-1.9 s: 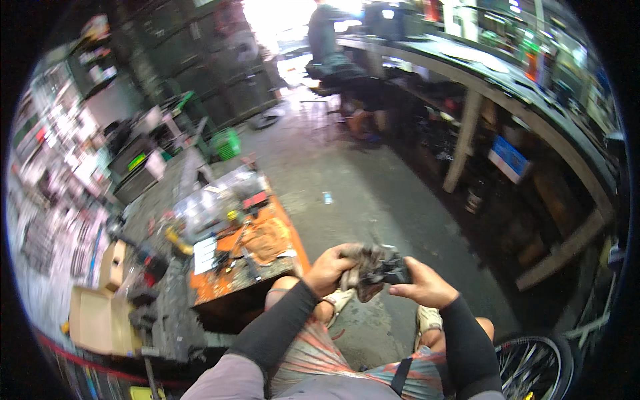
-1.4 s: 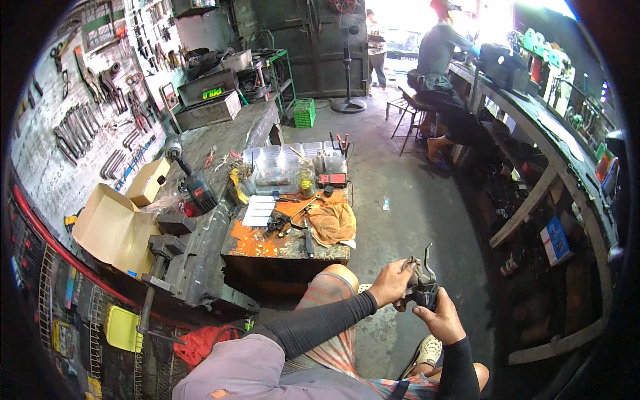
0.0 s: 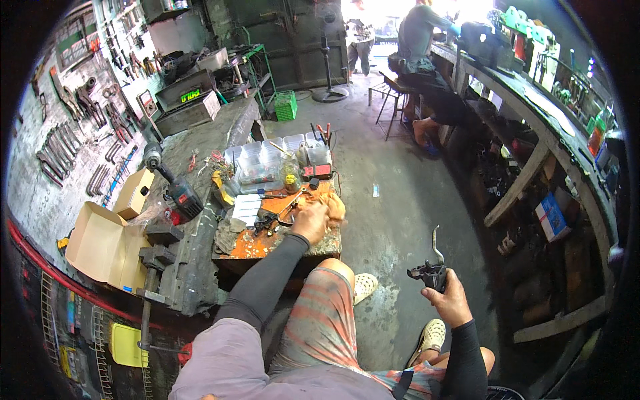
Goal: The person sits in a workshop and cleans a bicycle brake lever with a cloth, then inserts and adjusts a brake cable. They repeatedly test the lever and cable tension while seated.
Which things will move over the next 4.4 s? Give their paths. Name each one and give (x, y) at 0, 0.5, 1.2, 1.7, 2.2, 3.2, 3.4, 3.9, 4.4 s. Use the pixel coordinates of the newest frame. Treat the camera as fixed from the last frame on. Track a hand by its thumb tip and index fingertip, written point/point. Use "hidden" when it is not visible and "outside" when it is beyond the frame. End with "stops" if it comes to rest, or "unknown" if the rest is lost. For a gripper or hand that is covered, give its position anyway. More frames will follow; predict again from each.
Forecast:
black brake lever with silver blade: (432, 272) (439, 274) (458, 267) (443, 267) (451, 269) (440, 275) (436, 277) (435, 274) (402, 212)
orange cloth: (329, 208) (223, 198) (221, 227) stops
left hand: (325, 217)/(323, 212) (212, 201)/(210, 201) (242, 283)/(239, 275) (250, 309)/(246, 301) (310, 254)/(310, 242) (435, 277)/(431, 274) (434, 278)/(430, 275) (433, 281)/(429, 275) (398, 219)/(397, 220)
right hand: (423, 292)/(437, 280) (428, 294)/(443, 278) (448, 281)/(456, 274) (436, 283)/(448, 273) (438, 284)/(453, 273) (433, 295)/(451, 274) (435, 295)/(445, 281) (434, 296)/(442, 285) (466, 298)/(492, 271)

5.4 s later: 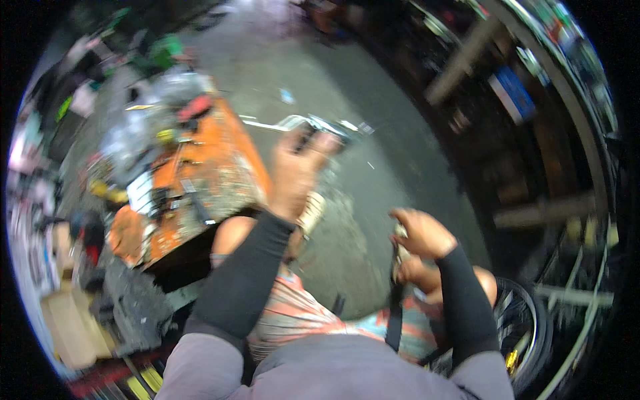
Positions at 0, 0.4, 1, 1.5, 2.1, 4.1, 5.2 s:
black brake lever with silver blade: (318, 131) (356, 135) (373, 145) (381, 188) (297, 160) (323, 144) (155, 337)
left hand: (331, 139)/(328, 131) (367, 140)/(351, 132) (392, 158)/(384, 148) (392, 188)/(386, 190) (299, 142)/(307, 154) (338, 114)/(342, 128) (154, 340)/(151, 326)
right hand: (395, 237)/(393, 214) (396, 233)/(397, 212) (376, 248)/(376, 227) (348, 266)/(343, 252) (458, 256)/(453, 266) (579, 126)/(586, 121) (518, 125)/(526, 132)

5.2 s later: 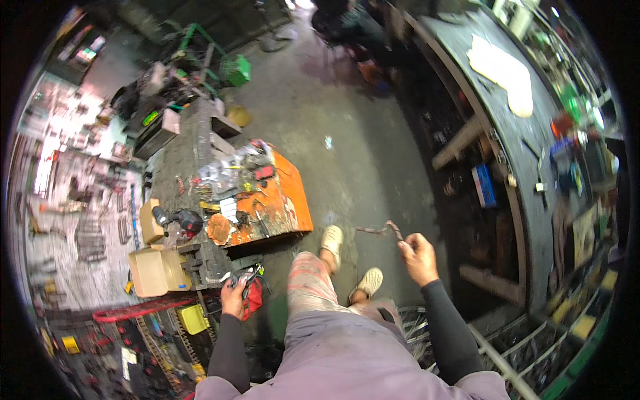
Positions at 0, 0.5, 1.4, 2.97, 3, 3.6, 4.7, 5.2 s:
black brake lever with silver blade: (240, 280) (266, 218) (270, 213) (275, 220) stops
worn strip of sandpaper: (388, 228) (361, 285) (357, 242) (371, 227) (370, 231) (354, 247) (370, 246) (355, 252)
left hand: (243, 280)/(241, 276) (269, 219)/(266, 216) (269, 213)/(263, 204) (348, 228)/(353, 221) (352, 232)/(357, 224) (352, 241)/(358, 236) (353, 238)/(356, 239) (357, 252)/(367, 246)
right hand: (400, 244)/(407, 248) (355, 290)/(358, 293) (352, 254)/(354, 251) (370, 250)/(371, 249) (368, 249)/(368, 248) (357, 246)/(355, 251) (384, 262)/(379, 256) (355, 253)/(361, 240)

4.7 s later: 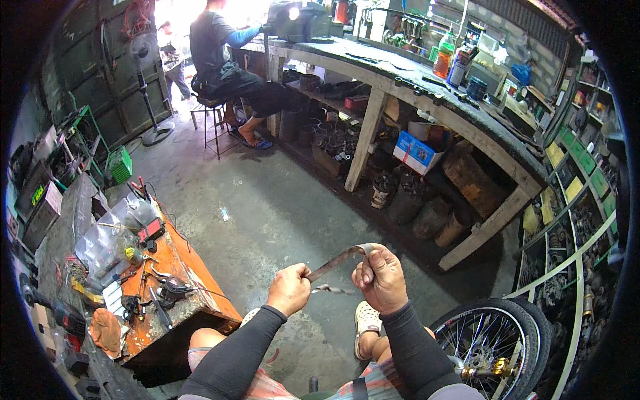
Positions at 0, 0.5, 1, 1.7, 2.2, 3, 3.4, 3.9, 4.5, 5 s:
worn strip of sandpaper: (335, 261) (319, 282) (314, 273) (322, 278) (325, 281) (332, 283) (336, 287) (322, 285) stops
left hand: (302, 279)/(307, 279) (321, 285)/(330, 269) (303, 261)/(300, 256) (321, 278)/(325, 270) (323, 292)/(328, 277) (324, 284)/(330, 266) (328, 289)/(330, 265) (318, 274)/(321, 266) (313, 272)/(309, 262) (321, 277)/(319, 266)
right hand: (376, 250)/(361, 249) (322, 277)/(317, 256) (328, 281)/(319, 259) (329, 274)/(319, 273) (333, 273)/(322, 271) (329, 278)/(330, 288) (332, 276)/(336, 282) (317, 281)/(316, 284) (323, 278)/(316, 283) (326, 283)/(330, 281)

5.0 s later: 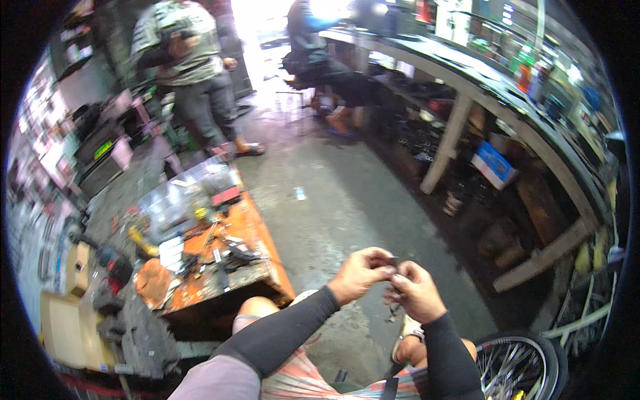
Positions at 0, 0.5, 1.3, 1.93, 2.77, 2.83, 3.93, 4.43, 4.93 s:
black brake lever with silver blade: (240, 257) (240, 257) (229, 234) (234, 230) (282, 239) (293, 241) (365, 295) (374, 295) (388, 296)
worn strip of sandpaper: (393, 276) (398, 293) (393, 283) (388, 285) (396, 278) (394, 277) (388, 296) (394, 284) (408, 282)
left hand: (391, 270)/(392, 259) (337, 255)/(330, 253) (246, 236)/(230, 223) (251, 232)/(232, 220) (284, 253)/(271, 224) (303, 259)/(295, 225) (372, 302)/(375, 272) (377, 303)/(383, 272) (393, 305)/(398, 273)
right hand: (395, 276)/(398, 275) (403, 266)/(399, 270) (391, 267)/(381, 271) (382, 270)/(375, 272) (391, 275)/(386, 275) (388, 275)/(383, 274) (382, 281)/(384, 291) (391, 276)/(390, 290) (402, 279)/(400, 294)

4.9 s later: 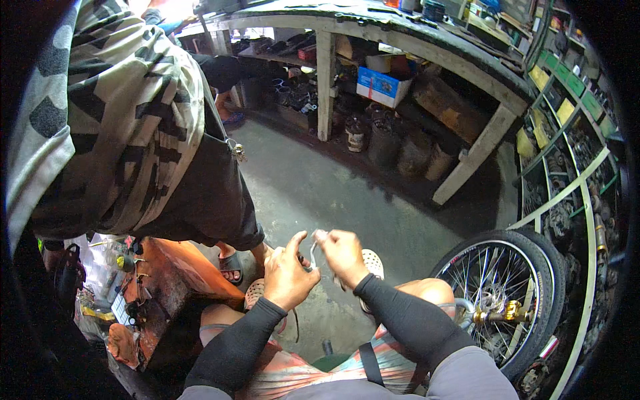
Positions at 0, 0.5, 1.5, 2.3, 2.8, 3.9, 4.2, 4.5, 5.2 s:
black brake lever with silver blade: (304, 262) (334, 258) (371, 251) (358, 268) (349, 269) (336, 276) (333, 276) stops
worn strip of sandpaper: (320, 239) (348, 242) (375, 246) (370, 242) (363, 243) (362, 242) (365, 231) (365, 230) (340, 254)
left hand: (313, 270)/(302, 236) (343, 267)/(333, 233) (374, 255)/(373, 222) (379, 263)/(375, 231) (368, 261)/(367, 229) (340, 243)/(365, 233) (334, 245)/(354, 245) (331, 244)/(363, 233) (331, 233)/(356, 237)
right hand: (311, 240)/(319, 254) (344, 238)/(348, 252) (376, 231)/(380, 247) (374, 230)/(373, 247) (366, 234)/(367, 250) (364, 236)/(354, 249) (361, 232)/(361, 245) (367, 227)/(367, 244) (346, 245)/(343, 259)

